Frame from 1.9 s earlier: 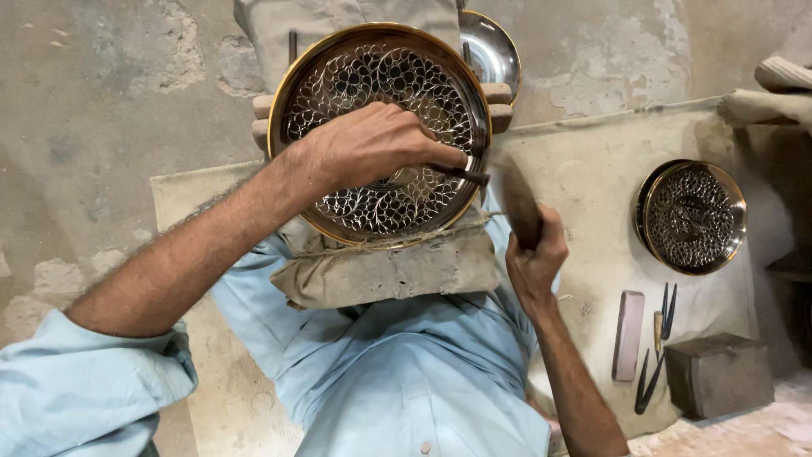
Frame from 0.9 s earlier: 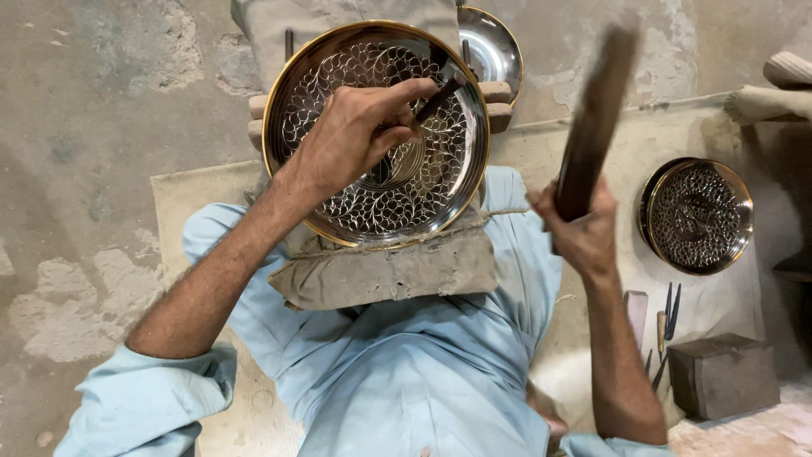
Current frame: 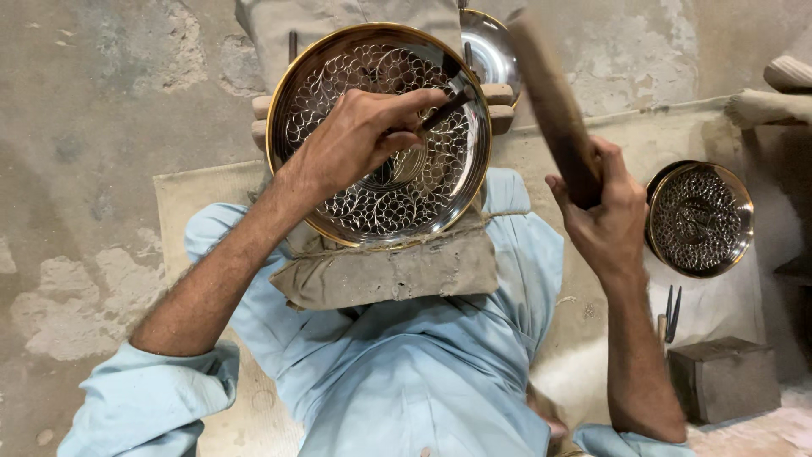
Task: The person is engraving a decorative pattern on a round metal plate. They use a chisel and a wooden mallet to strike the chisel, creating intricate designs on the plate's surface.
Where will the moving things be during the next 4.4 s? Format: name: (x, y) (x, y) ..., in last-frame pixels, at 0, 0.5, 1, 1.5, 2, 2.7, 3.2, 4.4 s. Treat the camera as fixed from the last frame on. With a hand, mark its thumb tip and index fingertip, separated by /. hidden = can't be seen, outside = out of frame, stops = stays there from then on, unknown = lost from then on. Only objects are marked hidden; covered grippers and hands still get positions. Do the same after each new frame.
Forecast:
dark metal chisel: (436, 117) (454, 129) (427, 105) (421, 109) (414, 110) (400, 104) (400, 108) (463, 130)
wooden mallet stick: (557, 121) (551, 151) (549, 145) (575, 84) (581, 77) (556, 69) (515, 97) (546, 165)
left hand: (421, 143)/(445, 92) (419, 146)/(454, 116) (416, 130)/(430, 87) (407, 127)/(428, 92) (405, 132)/(414, 90) (402, 128)/(396, 85) (400, 131)/(397, 90) (438, 133)/(478, 114)
right hand: (551, 174)/(586, 140) (556, 191)/(567, 160) (548, 200)/(571, 156) (581, 149)/(605, 92) (584, 149)/(586, 88) (593, 114)/(569, 61) (594, 129)/(574, 65) (532, 217)/(572, 180)

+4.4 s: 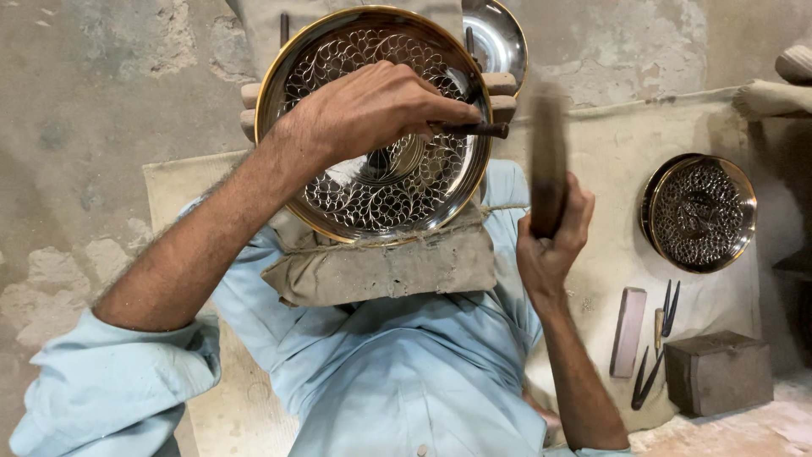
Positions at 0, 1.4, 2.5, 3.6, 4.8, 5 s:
dark metal chisel: (467, 128) (438, 86) (367, 94) (415, 81) (348, 79) (370, 84)
wooden mallet stick: (548, 165) (544, 112) (538, 31) (569, 51) (551, 114) (538, 91)
left hand: (441, 131)/(482, 112) (422, 107)/(443, 66) (392, 109)/(361, 79) (408, 104)/(414, 64) (356, 107)/(340, 55) (365, 112)/(369, 57)
right hand: (532, 217)/(574, 181) (583, 176)/(603, 102) (593, 67)/(552, 13) (626, 93)/(606, 16) (497, 206)/(511, 174) (519, 184)/(545, 134)

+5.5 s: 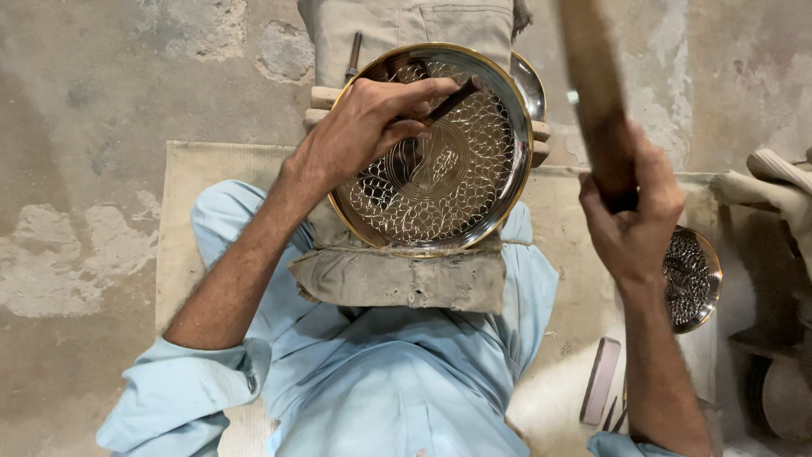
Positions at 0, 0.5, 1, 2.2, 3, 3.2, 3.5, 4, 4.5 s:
dark metal chisel: (443, 108) (429, 96) (410, 96) (433, 101) (435, 103) (439, 107) (450, 117) (467, 146) (473, 152)
wooden mallet stick: (600, 104) (614, 78) (577, 66) (555, 104) (580, 86) (578, 90) (625, 116) (614, 196) (545, 195)
left hand: (426, 132)/(455, 82) (422, 120)/(432, 71) (415, 116)/(407, 72) (428, 119)/(439, 64) (427, 123)/(442, 74) (430, 128)/(447, 75) (434, 136)/(463, 87) (442, 150)/(488, 128) (443, 152)/(490, 133)
right hand: (586, 178)/(625, 125) (610, 138)/(622, 76) (613, 104)/(603, 27) (606, 161)/(600, 97) (619, 140)/(624, 74) (608, 145)/(626, 84) (593, 181)/(621, 123) (551, 222)/(583, 198) (551, 225)/(570, 209)

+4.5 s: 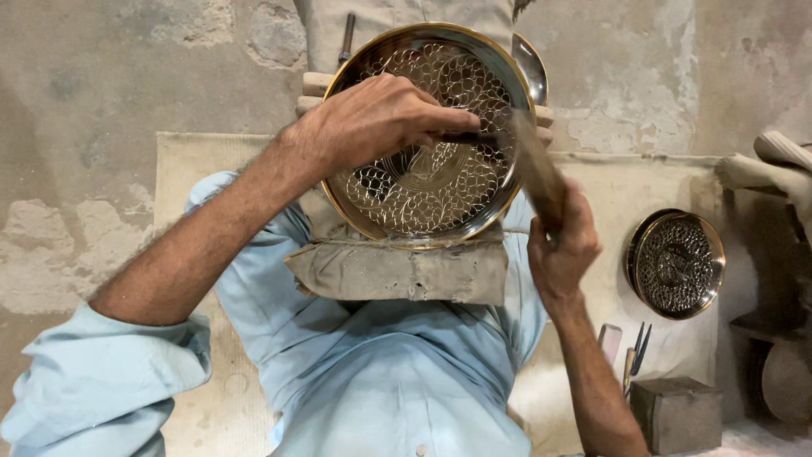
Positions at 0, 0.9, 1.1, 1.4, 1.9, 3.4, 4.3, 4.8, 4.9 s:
dark metal chisel: (464, 138) (412, 81) (411, 83) (412, 83) (414, 80) (439, 107) (463, 156) (466, 129) (463, 133)
wooden mallet stick: (542, 180) (555, 90) (585, 61) (570, 30) (592, 27) (609, 96) (601, 243) (567, 161) (586, 164)
left hand: (433, 139)/(483, 118) (419, 107)/(409, 46) (419, 104)/(409, 48) (418, 107)/(410, 49) (417, 107)/(415, 51) (426, 126)/(452, 73) (438, 138)/(490, 140) (436, 140)/(488, 107) (434, 140)/(487, 112)
right hand: (548, 211)/(567, 195) (573, 163)/(602, 98) (595, 120)/(629, 43) (630, 83)/(609, 13) (624, 77)/(615, 3) (587, 155)/(612, 94) (536, 226)/(575, 212) (544, 218)/(575, 183) (543, 216)/(577, 188)

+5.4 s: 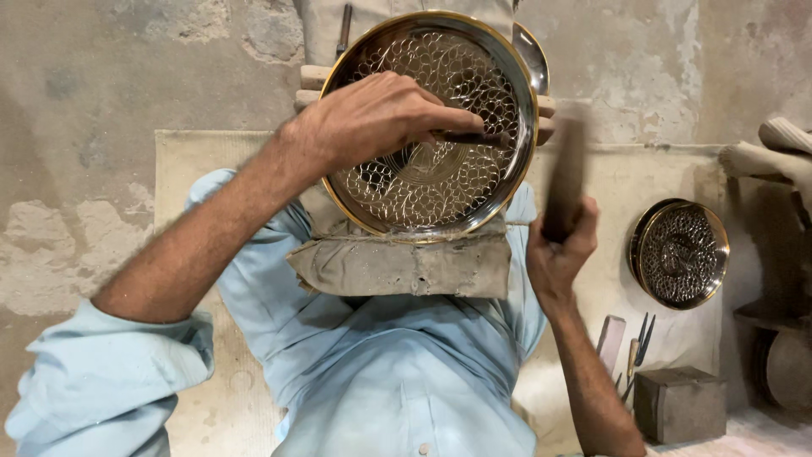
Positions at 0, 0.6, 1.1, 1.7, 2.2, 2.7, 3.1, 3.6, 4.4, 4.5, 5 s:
dark metal chisel: (464, 137) (438, 99) (398, 88) (407, 80) (409, 83) (411, 90) (428, 102) (428, 98) (393, 97) (394, 96) (407, 99)
wooden mallet stick: (565, 180) (632, 94) (614, 34) (567, 44) (617, 35) (561, 62) (538, 108) (550, 85) (532, 47) (575, 32) (564, 63)
left hand: (432, 133)/(482, 119) (420, 120)/(446, 67) (408, 113)/(388, 61) (410, 103)/(404, 50) (414, 107)/(407, 51) (415, 105)/(412, 56) (420, 127)/(440, 72) (417, 118)/(438, 66) (402, 114)/(390, 67) (402, 119)/(385, 69) (410, 120)/(405, 71)
right hand: (538, 219)/(570, 196) (582, 151)/(622, 83) (621, 82)/outside (616, 115)/(621, 23) (635, 93)/(623, 2) (621, 134)/(616, 56) (599, 165)/(592, 106) (623, 137)/(626, 76) (617, 78)/(583, 21) (617, 77)/(590, 3) (614, 113)/(612, 23)

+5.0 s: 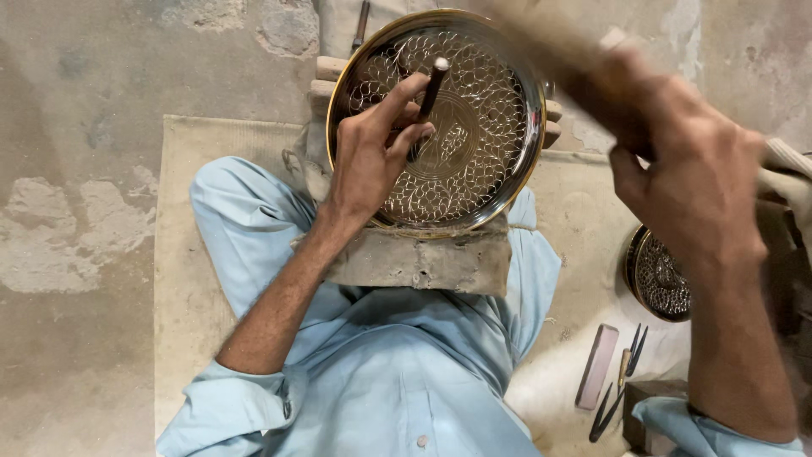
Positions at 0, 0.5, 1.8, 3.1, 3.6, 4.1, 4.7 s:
dark metal chisel: (426, 104) (432, 100) (453, 115) (477, 174) (450, 113) (449, 115) (456, 122)
wooden mallet stick: (581, 79) (580, 81) (551, 114) (561, 233) (564, 163) (603, 117) (552, 138)
left hand: (427, 125)/(427, 77) (433, 121)/(433, 75) (440, 137)/(462, 87) (439, 154)/(495, 160) (442, 136)/(461, 87) (439, 134)/(461, 85) (443, 143)/(467, 93)
right hand: (624, 128)/(630, 45) (622, 148)/(632, 70) (615, 172)/(616, 109) (546, 230)/(570, 214) (548, 223)/(580, 181) (587, 180)/(636, 119) (592, 207)/(603, 138)

